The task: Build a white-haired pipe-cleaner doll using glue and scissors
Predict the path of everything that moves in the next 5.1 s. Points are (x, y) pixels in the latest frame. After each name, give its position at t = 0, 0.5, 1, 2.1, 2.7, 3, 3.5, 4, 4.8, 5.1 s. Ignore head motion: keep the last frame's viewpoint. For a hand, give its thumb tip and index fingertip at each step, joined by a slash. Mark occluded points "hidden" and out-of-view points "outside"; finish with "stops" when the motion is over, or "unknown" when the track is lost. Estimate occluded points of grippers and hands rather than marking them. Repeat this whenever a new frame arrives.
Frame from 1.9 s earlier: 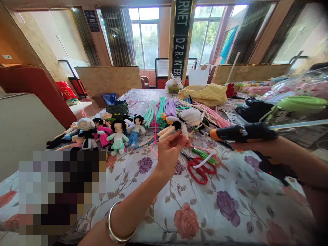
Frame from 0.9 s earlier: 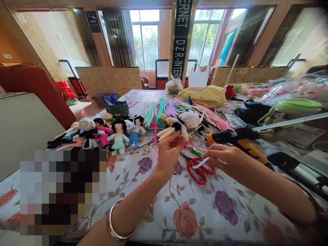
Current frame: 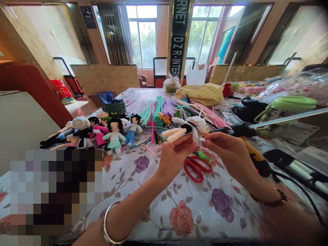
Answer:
white-haired pipe-cleaner doll: (188, 128) (191, 130) (192, 131) (192, 133) (189, 140) (190, 145) (190, 155) (190, 156) (186, 151) (186, 151)
short white pipe cleaner: (202, 139) (203, 141) hidden hidden (204, 163) (208, 165) (211, 167) (213, 167) (198, 151) (196, 157)
left hand: (201, 144)/(196, 136) (204, 147)/(198, 137) (204, 147)/(199, 138) (207, 150)/(201, 141) (194, 143)/(180, 126) (196, 148)/(203, 140) (198, 157)/(211, 147) (199, 159)/(207, 154) (193, 148)/(195, 149) (190, 147)/(192, 148)
right hand: (203, 141)/(204, 141) (202, 143)/(203, 142) (202, 143)/(204, 145) (200, 149)/(195, 143) (204, 152)/(196, 147) (207, 154)/(198, 150) (207, 158)/(201, 157) (207, 157)/(202, 158) (195, 148)/(192, 154) (191, 153)/(184, 151)

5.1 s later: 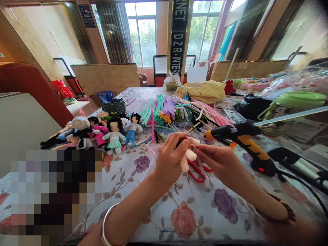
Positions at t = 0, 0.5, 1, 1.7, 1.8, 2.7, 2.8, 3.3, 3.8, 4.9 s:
white-haired pipe-cleaner doll: (187, 150) (187, 150) (187, 150) (189, 154) (189, 154) (190, 158) (190, 158) (188, 153) (187, 152) (188, 165)
short white pipe cleaner: (198, 157) (194, 161) (191, 165) (210, 145) (211, 140) (206, 151) (207, 150) (200, 147) hidden (202, 150)
left hand: (191, 147)/(194, 147) (191, 146)/(192, 147) (190, 145)/(190, 146) (195, 150)/(195, 153) (197, 151)/(196, 154) (199, 157)/(202, 160) (199, 157)/(203, 159) (196, 150)/(198, 152) (192, 148)/(194, 151) (199, 160)/(193, 155)
right hand: (192, 153)/(186, 151) (193, 156)/(181, 148) (193, 157)/(186, 154) (200, 150)/(204, 146) (201, 149)/(211, 133) (205, 145)/(206, 149) (205, 147)/(205, 150) (199, 149)/(198, 149) (195, 153)/(192, 156) (206, 147)/(200, 141)

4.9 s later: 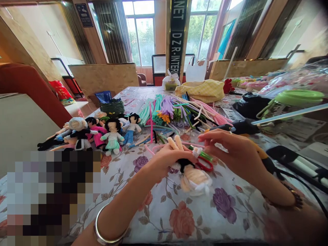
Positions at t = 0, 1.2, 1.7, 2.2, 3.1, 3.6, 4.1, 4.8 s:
white-haired pipe-cleaner doll: (187, 165) (190, 179) (189, 172) (188, 168) (189, 168) (190, 167) stops
short white pipe cleaner: (200, 150) (204, 163) (201, 157) (195, 147) stops
left hand: (197, 160)/(191, 155) (209, 175)/(198, 169) (204, 166)/(198, 163) (202, 157)/(196, 156) (202, 158)/(198, 155) (202, 157)/(196, 153) (200, 156)/(196, 153) (199, 154)/(196, 151)
right hand: (204, 146)/(198, 141) (197, 155)/(197, 161) (196, 154)/(197, 162) (207, 151)/(199, 145) (208, 155)/(195, 148) (208, 150)/(198, 145) stops

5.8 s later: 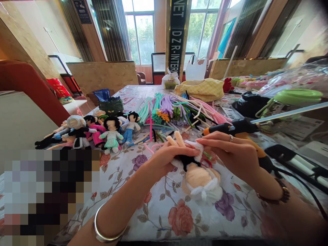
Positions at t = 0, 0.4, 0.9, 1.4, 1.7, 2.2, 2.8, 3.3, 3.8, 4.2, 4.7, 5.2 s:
white-haired pipe-cleaner doll: (190, 163) (190, 164) (190, 170) (190, 171) (189, 166) (187, 164) (186, 165) (186, 162) (186, 162) (184, 165) (186, 169) (185, 170)
short white pipe cleaner: (195, 145) (194, 145) (198, 150) (205, 157) (202, 152) (197, 151) (195, 152) (198, 148) (197, 150) hidden hidden hidden
left hand: (200, 153)/(196, 150) (201, 153)/(198, 152) (203, 163)/(199, 158) (204, 163)/(201, 160) (203, 158)/(199, 156) (200, 156)/(197, 156) (198, 159)/(196, 159) (201, 155)/(196, 152) (201, 155)/(196, 154) (198, 158)/(193, 156) (200, 162)/(192, 157) (201, 167)/(193, 160)
right hand: (206, 146)/(197, 144) (204, 147)/(198, 146) (206, 145)/(195, 148) (204, 149)/(202, 156) (202, 151)/(202, 158) (196, 152)/(199, 158) (194, 156)/(196, 160) (198, 148)/(197, 153) (202, 146)/(195, 150) (203, 152)/(192, 150) (204, 158)/(193, 157) (206, 159)/(190, 162)

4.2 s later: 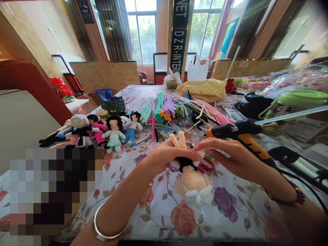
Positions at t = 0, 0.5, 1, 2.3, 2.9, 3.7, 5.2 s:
left hand: (201, 159)/(196, 156) (204, 163)/(196, 157) (204, 167)/(196, 160) (202, 157)/(195, 155) (204, 154)/(199, 156) (202, 151)/(197, 152) (203, 149)/(200, 148)
right hand: (206, 152)/(195, 150) (208, 159)/(196, 157) (209, 159)/(193, 162) (201, 150)/(198, 151) (202, 154)/(202, 153) (202, 148)/(202, 148) (203, 144)/(202, 149)

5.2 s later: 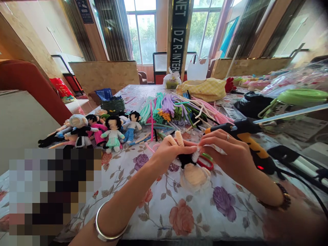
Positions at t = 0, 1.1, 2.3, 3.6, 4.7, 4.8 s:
white-haired pipe-cleaner doll: (187, 160) (187, 157) (187, 152) (193, 133) (182, 132) (182, 132)
left hand: (201, 148)/(199, 148) (200, 144)/(198, 146) (200, 143)/(194, 143) (191, 148)/(196, 136) (194, 137)/(190, 133) (194, 137)/(190, 134)
right hand: (202, 144)/(200, 148) (199, 146)/(206, 155) (203, 147)/(197, 152) (206, 136)/(203, 139) (200, 142)/(199, 149) (200, 142)/(199, 147)

